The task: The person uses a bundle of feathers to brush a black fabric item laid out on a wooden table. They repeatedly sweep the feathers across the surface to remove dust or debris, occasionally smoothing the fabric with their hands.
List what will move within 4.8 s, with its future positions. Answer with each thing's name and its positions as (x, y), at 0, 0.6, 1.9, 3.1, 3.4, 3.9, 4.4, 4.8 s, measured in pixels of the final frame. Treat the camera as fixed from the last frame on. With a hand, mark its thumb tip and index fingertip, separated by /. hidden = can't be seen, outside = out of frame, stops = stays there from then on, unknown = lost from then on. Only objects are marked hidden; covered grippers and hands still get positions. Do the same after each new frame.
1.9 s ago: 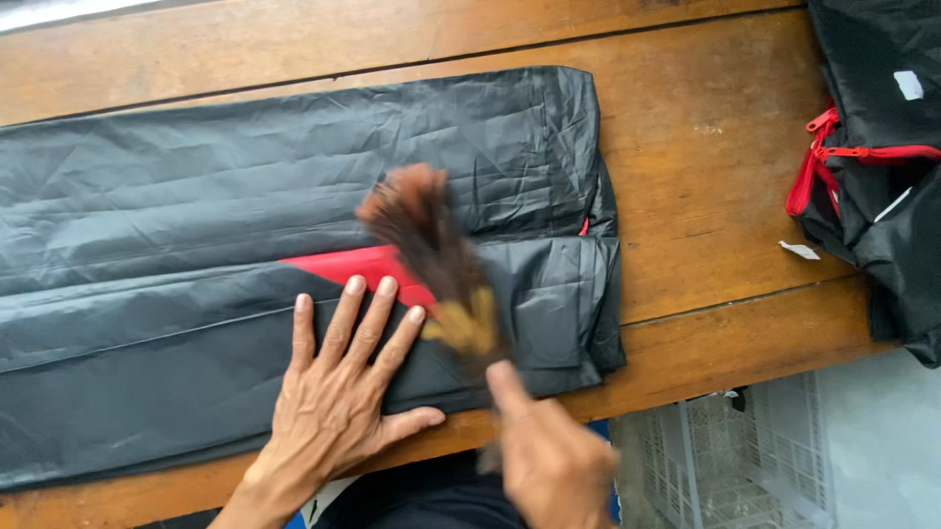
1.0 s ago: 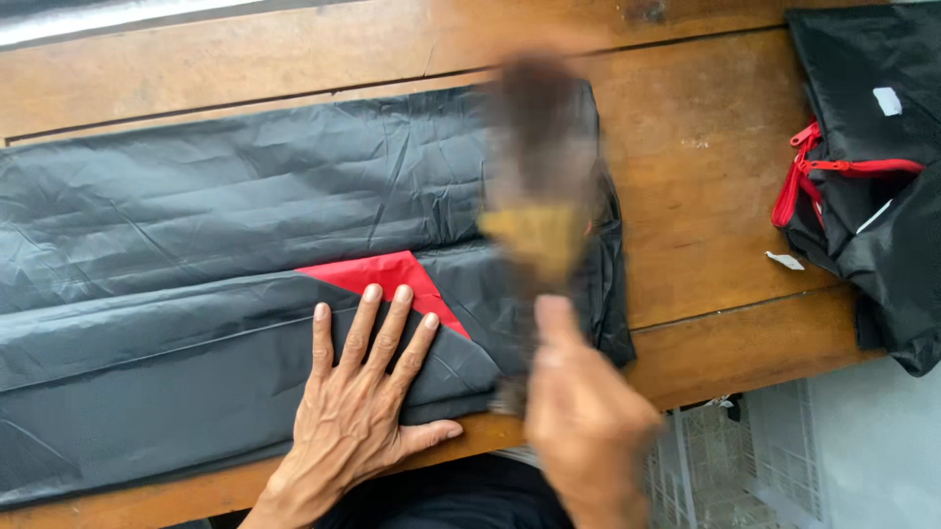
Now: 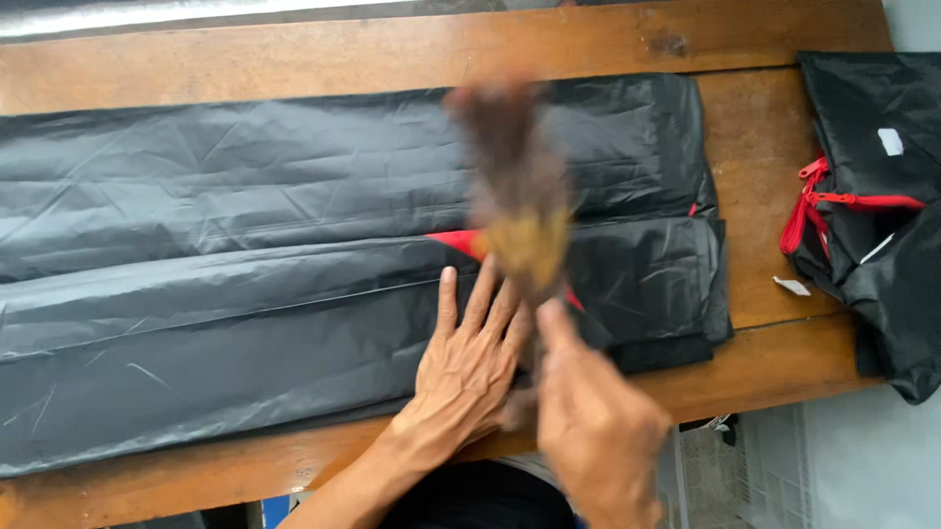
brown and yellow feather duster: (520, 247) (397, 272) (307, 268) (438, 187) (7, 281) (501, 199) (862, 283) (893, 292)
black fabric garment with red triangle: (279, 264) (279, 264) (279, 264) (279, 264) (279, 264) (279, 264) (279, 264) (430, 253)
left hand: (527, 391)/(531, 293) (445, 373)/(373, 254) (350, 354)/(279, 267) outside outside (65, 347)/outside (308, 387)/(336, 366) (315, 330)/(337, 326)
right hand: (566, 347)/(561, 299) (468, 360)/(451, 312) (389, 362)/(357, 317) (430, 293)/(450, 233) (85, 394)/(70, 324) (494, 318)/(517, 255) (750, 348)/(820, 334) (765, 350)/(828, 339)

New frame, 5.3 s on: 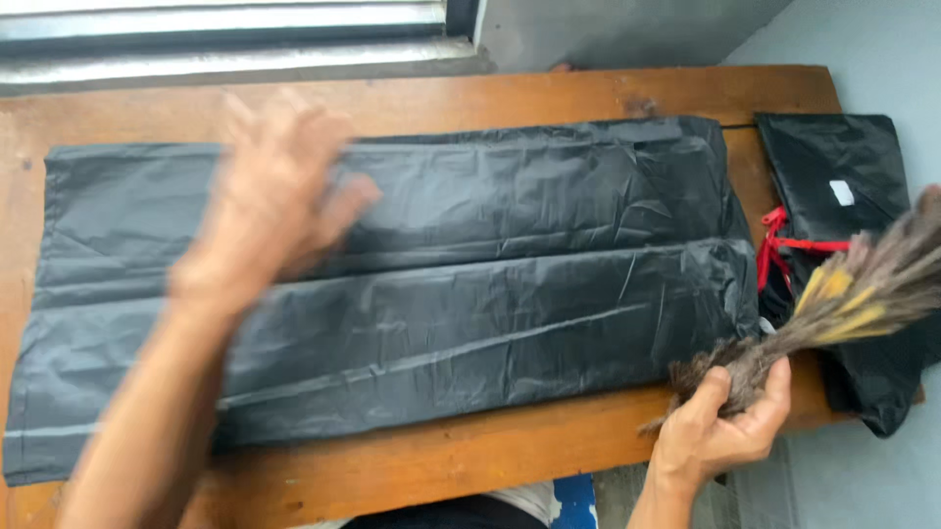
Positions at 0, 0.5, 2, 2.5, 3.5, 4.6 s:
brown and yellow feather duster: (826, 306) (530, 274) (607, 298) (569, 239) (479, 277) (694, 232)
black fabric garment with red triangle: (397, 282) (395, 266) (283, 340) (280, 342) (314, 294) (314, 294)
left hand: (370, 184)/(355, 133) (403, 204)/(392, 147) (450, 181)/(445, 176) (439, 184)/(453, 173) (471, 228)/(457, 156) (471, 212)/(445, 147)
right hand: (723, 374)/(781, 365) (563, 366)/(569, 339) (600, 413)/(620, 381) (573, 323)/(577, 293) (532, 361)/(519, 317) (687, 310)/(686, 276)

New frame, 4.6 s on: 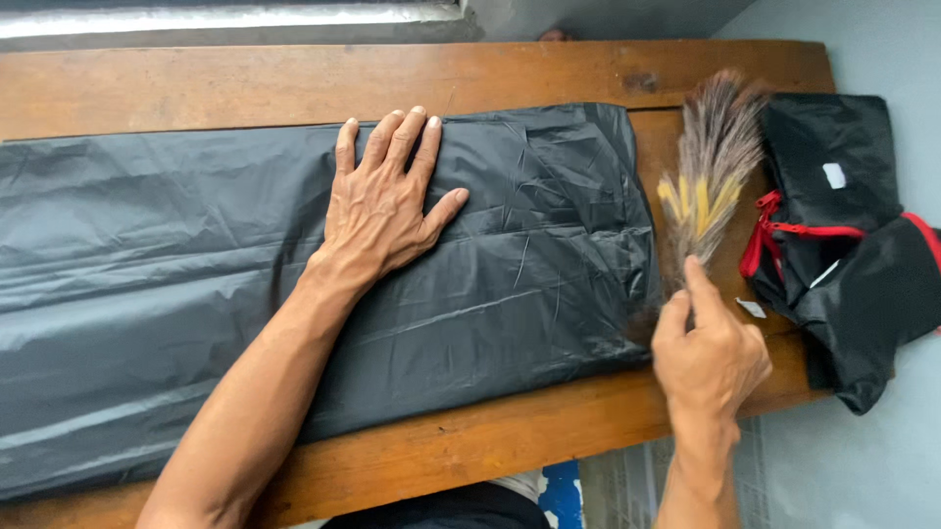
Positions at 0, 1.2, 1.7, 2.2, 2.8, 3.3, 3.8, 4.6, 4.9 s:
brown and yellow feather duster: (697, 213) (674, 190) stops
left hand: (464, 189)/(436, 114) (439, 176)/(435, 119) (442, 170)/(426, 101) (432, 169)/(426, 98) (340, 163)/(311, 94) (344, 163)/(315, 94) (351, 161)/(317, 86) (274, 166)/(229, 92) (265, 161)/(211, 90)
right hand: (685, 294)/(686, 259) (449, 154)/(460, 101) (445, 129)/(454, 77) (433, 158)/(460, 88) (449, 178)/(491, 109) (413, 328)/(430, 251) (405, 245)/(461, 170) (400, 145)/(436, 76) (298, 145)/(339, 79)

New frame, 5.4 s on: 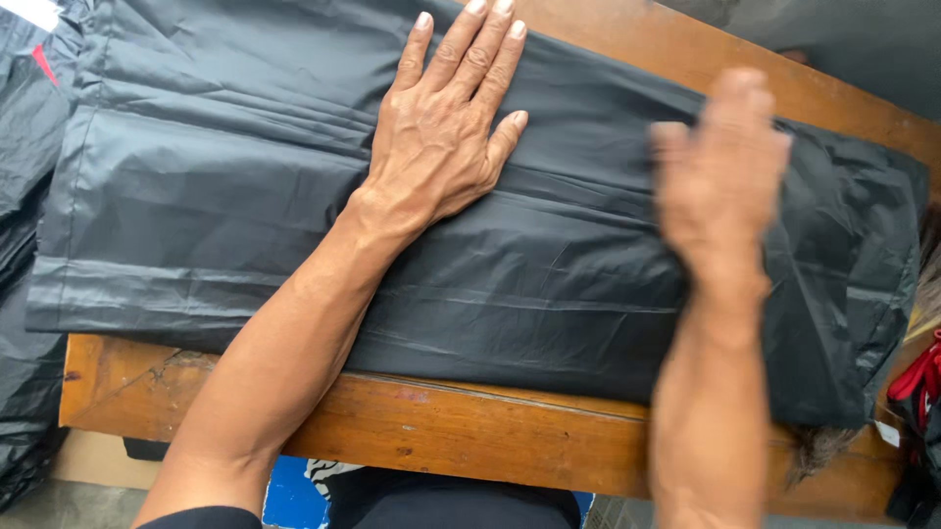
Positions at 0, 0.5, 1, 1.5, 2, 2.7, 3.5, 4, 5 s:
black fabric garment with red triangle: (485, 206) (485, 206) (485, 206) (485, 206) (485, 206) (485, 206) (485, 206) (485, 206) (516, 306)
left hand: (523, 118)/(519, 29) (532, 122)/(513, 99) (544, 118)/(521, 83) (525, 125)/(519, 33) (332, 20)/outside (317, 14)/outside unknown
right hand: (651, 140)/(714, 84) (399, 334)/(468, 236) (708, 319)/(782, 278) (468, 112)/(524, 39) (462, 117)/(523, 40) (390, 91)/outside (256, 278)/(303, 190) (734, 315)/(811, 277) (751, 288)/(791, 239)

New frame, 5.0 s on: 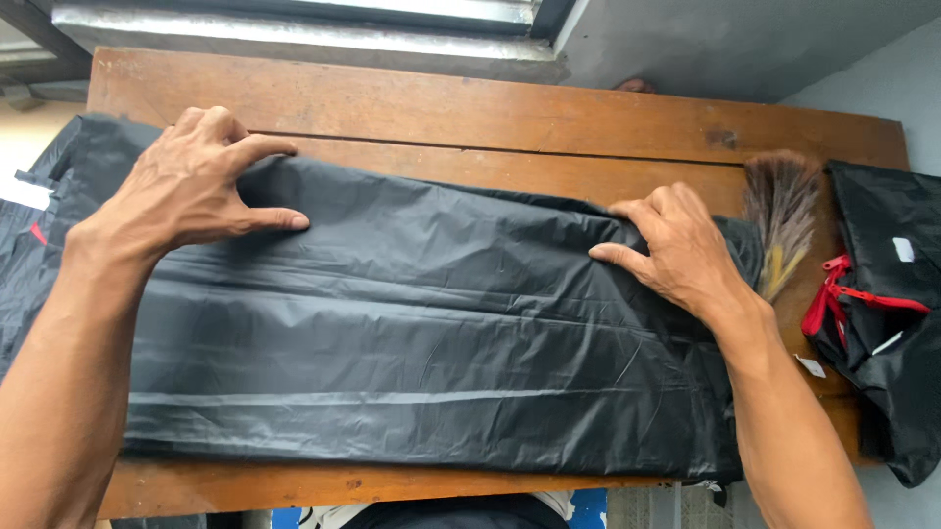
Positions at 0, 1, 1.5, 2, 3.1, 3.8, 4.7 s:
brown and yellow feather duster: (779, 264) (779, 264) (779, 264) (779, 264) (669, 256) (597, 334) (676, 298)
black fabric garment with red triangle: (412, 316) (419, 209) (396, 281) (350, 318) (401, 284) stops
left hand: (299, 227)/(294, 149) outside/(48, 173) (178, 376)/(210, 370) (435, 411)/(454, 322) (581, 358)/(580, 249) (599, 297)/(605, 228) (523, 251)/(512, 187)
right hand: (597, 255)/(613, 209) (794, 236)/(785, 206) (631, 362)/(600, 356) (589, 435)/(545, 378) (691, 347)/(694, 315) (631, 449)/(628, 413) (658, 419)/(675, 386)

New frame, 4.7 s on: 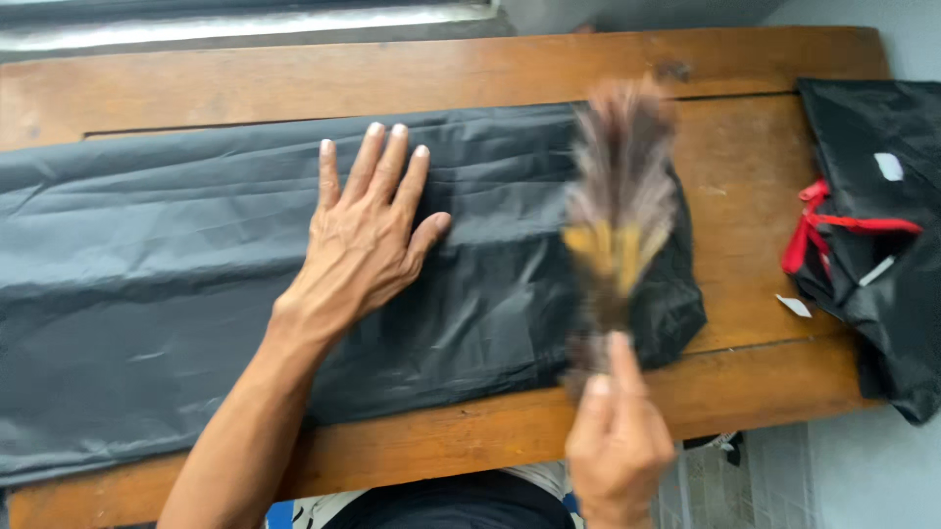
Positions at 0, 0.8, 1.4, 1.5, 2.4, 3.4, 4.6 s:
brown and yellow feather duster: (613, 250) (473, 291) (574, 297) (641, 280) (407, 189) (505, 276) (475, 203)
left hand: (445, 219)/(423, 151) (413, 223)/(402, 161) (435, 222)/(422, 160) (459, 217)/(443, 155) (390, 199)/(377, 135) (404, 200)/(355, 122) (233, 200)/(195, 122)
right hand: (604, 382)/(620, 345) (524, 407)/(511, 357) (601, 400)/(599, 360) (659, 393)/(664, 352) (458, 287)/(455, 243) (528, 402)/(532, 360) (493, 316)/(502, 266)

